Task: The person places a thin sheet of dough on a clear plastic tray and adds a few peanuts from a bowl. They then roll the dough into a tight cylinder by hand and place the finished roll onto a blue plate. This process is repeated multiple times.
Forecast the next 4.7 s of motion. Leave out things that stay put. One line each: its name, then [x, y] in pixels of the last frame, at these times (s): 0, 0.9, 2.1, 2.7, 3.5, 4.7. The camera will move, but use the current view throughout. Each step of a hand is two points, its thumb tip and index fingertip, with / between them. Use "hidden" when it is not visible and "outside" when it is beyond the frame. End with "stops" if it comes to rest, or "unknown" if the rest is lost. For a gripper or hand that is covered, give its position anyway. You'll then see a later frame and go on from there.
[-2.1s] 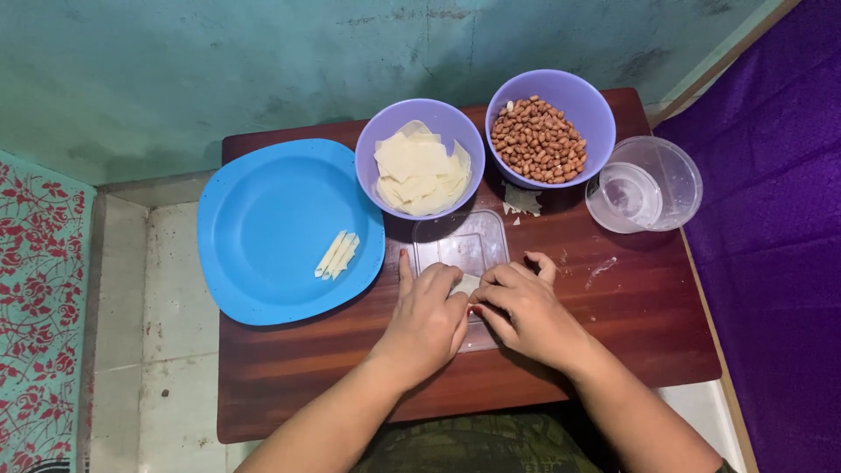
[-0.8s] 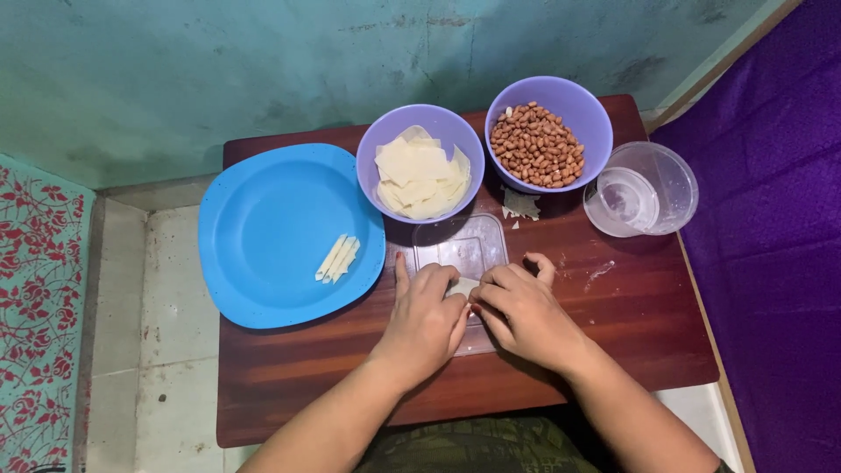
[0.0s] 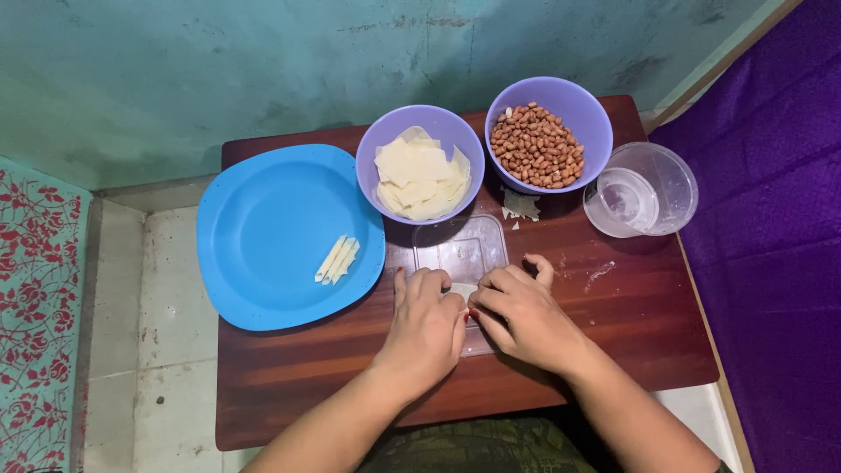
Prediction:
right hand: [478, 309]/[480, 306] [479, 317]/[473, 307] [482, 315]/[472, 300] [479, 311]/[473, 304] [490, 310]/[476, 287] [596, 245]/[578, 239]

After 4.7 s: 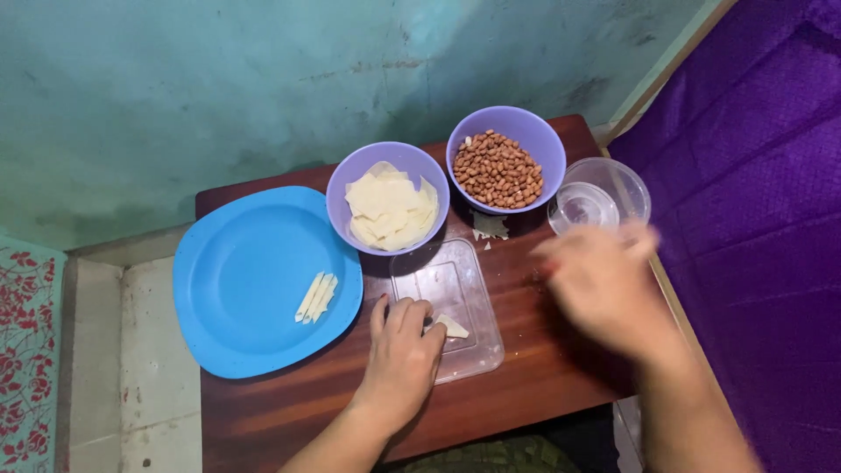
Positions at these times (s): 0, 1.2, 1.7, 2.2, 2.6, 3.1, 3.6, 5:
right hand: [558, 266]/[542, 261] [478, 347]/[456, 320] [474, 350]/[454, 318] [472, 345]/[450, 314] [486, 345]/[461, 317] [464, 349]/[466, 338] [453, 339]/[456, 331] [454, 332]/[452, 326]

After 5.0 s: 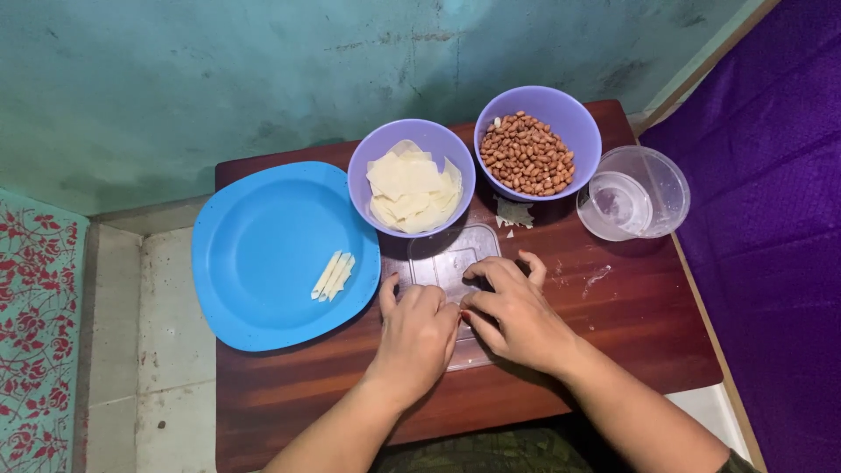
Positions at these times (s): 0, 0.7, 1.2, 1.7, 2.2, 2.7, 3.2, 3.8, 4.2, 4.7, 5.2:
thin dough sheet rolled into a cylinder: [461, 309] [459, 301] [464, 307] [470, 313] [479, 313] [477, 311] [477, 304] stops
left hand: [457, 315]/[455, 312] [451, 305]/[452, 306] [458, 305]/[450, 300] [455, 321]/[447, 324] [465, 334]/[465, 328] [459, 323]/[462, 326] [456, 315]/[467, 302] [458, 317]/[460, 261] [465, 312]/[457, 258] [465, 307]/[460, 255] [463, 306]/[466, 258]
right hand: [470, 315]/[468, 309] [470, 307]/[469, 301] [481, 312]/[468, 299] [468, 358]/[457, 308] [471, 332]/[471, 322] [470, 320]/[471, 316] [475, 310]/[475, 305] [474, 313]/[469, 306] [478, 306]/[473, 299] stops

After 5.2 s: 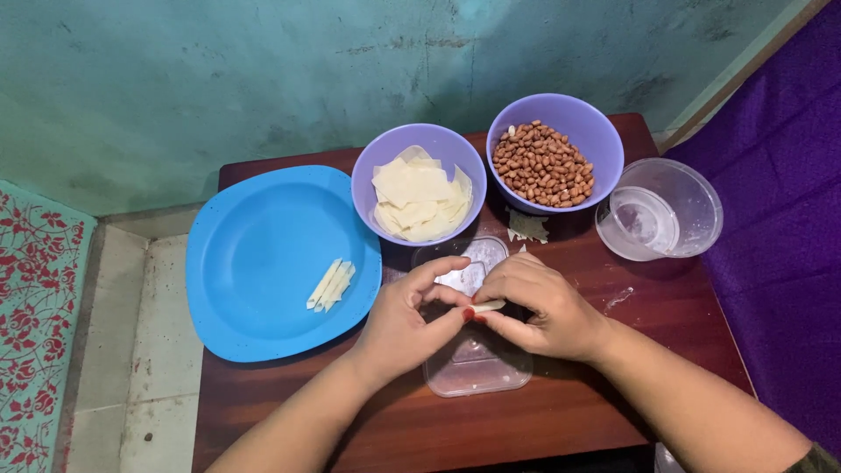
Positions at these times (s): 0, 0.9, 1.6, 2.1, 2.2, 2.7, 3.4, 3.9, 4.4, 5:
thin dough sheet rolled into a cylinder: [481, 307] [481, 313] [479, 313] [476, 313] [477, 314] [477, 317] [478, 306] [476, 301] [463, 290] [458, 296]
left hand: [465, 316]/[469, 264] [464, 323]/[468, 261] [462, 321]/[464, 263] [469, 323]/[471, 273] [469, 324]/[473, 273] [467, 326]/[474, 274] [475, 326]/[475, 269] [480, 315]/[472, 287] [468, 295]/[458, 264] [462, 301]/[450, 257]
right hand: [479, 313]/[474, 301] [476, 320]/[473, 309] [477, 318]/[475, 309] [480, 316]/[478, 312] [480, 320]/[477, 313] [482, 324]/[477, 315] [485, 309]/[477, 302] [482, 308]/[480, 298] [474, 319]/[473, 288] [538, 264]/[526, 232]

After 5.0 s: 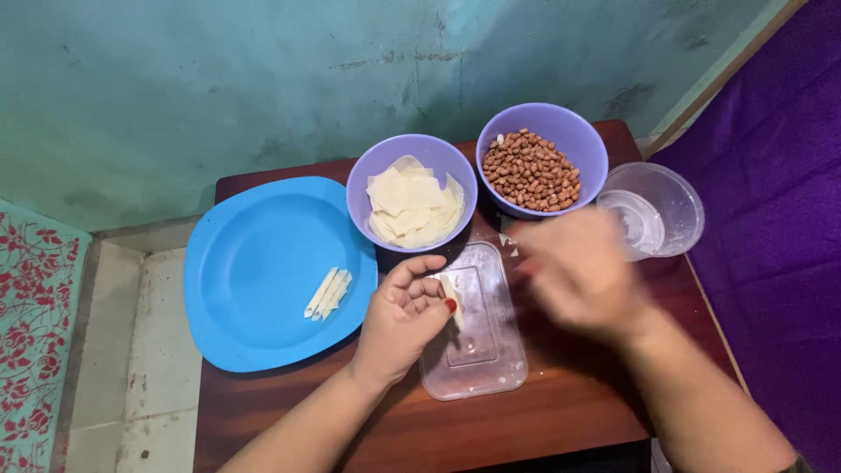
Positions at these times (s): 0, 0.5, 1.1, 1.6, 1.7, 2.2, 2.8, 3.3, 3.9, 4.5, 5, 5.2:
left hand: [454, 305]/[442, 262] [448, 312]/[445, 269] [449, 306]/[435, 259] [450, 309]/[438, 258] [450, 309]/[438, 259] [451, 310]/[439, 259] [458, 315]/[451, 263] [464, 317]/[449, 265] [460, 322]/[455, 270] [466, 320]/[458, 275] [468, 318]/[461, 272] [467, 319]/[467, 286]
right hand: [527, 267]/[514, 237] [626, 195]/[642, 242] [509, 317]/[468, 301] [509, 316]/[463, 305] [509, 315]/[465, 310] [509, 317]/[466, 313] [478, 336]/[469, 295] [464, 332]/[473, 288] [474, 321]/[474, 278] [471, 320]/[473, 269] [477, 318]/[471, 277] [474, 313]/[466, 290]

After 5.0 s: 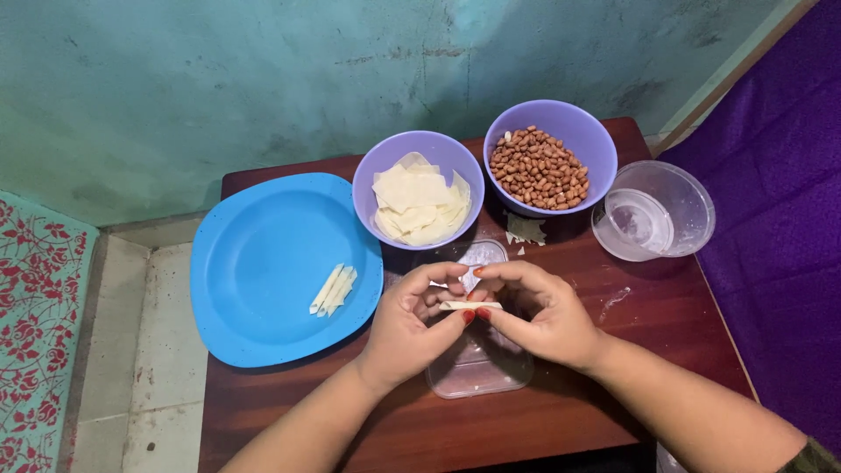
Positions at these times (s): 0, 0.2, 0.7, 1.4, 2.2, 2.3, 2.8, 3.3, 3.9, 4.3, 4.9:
left hand: [473, 316]/[467, 270] [473, 317]/[473, 284] [467, 314]/[474, 308] [472, 319]/[467, 318] [458, 313]/[461, 309] [459, 312]/[462, 306] [465, 304]/[459, 307] [460, 302]/[463, 297] [455, 301]/[461, 292] [454, 299]/[460, 292] [459, 307]/[461, 305]
right hand: [483, 316]/[477, 275] [480, 310]/[472, 288] [492, 293]/[481, 262] [485, 313]/[467, 283] [491, 368]/[499, 350] [492, 366]/[498, 350] [499, 341]/[502, 335] [504, 328]/[497, 331] [507, 321]/[497, 325] [502, 321]/[488, 326] [477, 317]/[471, 308]

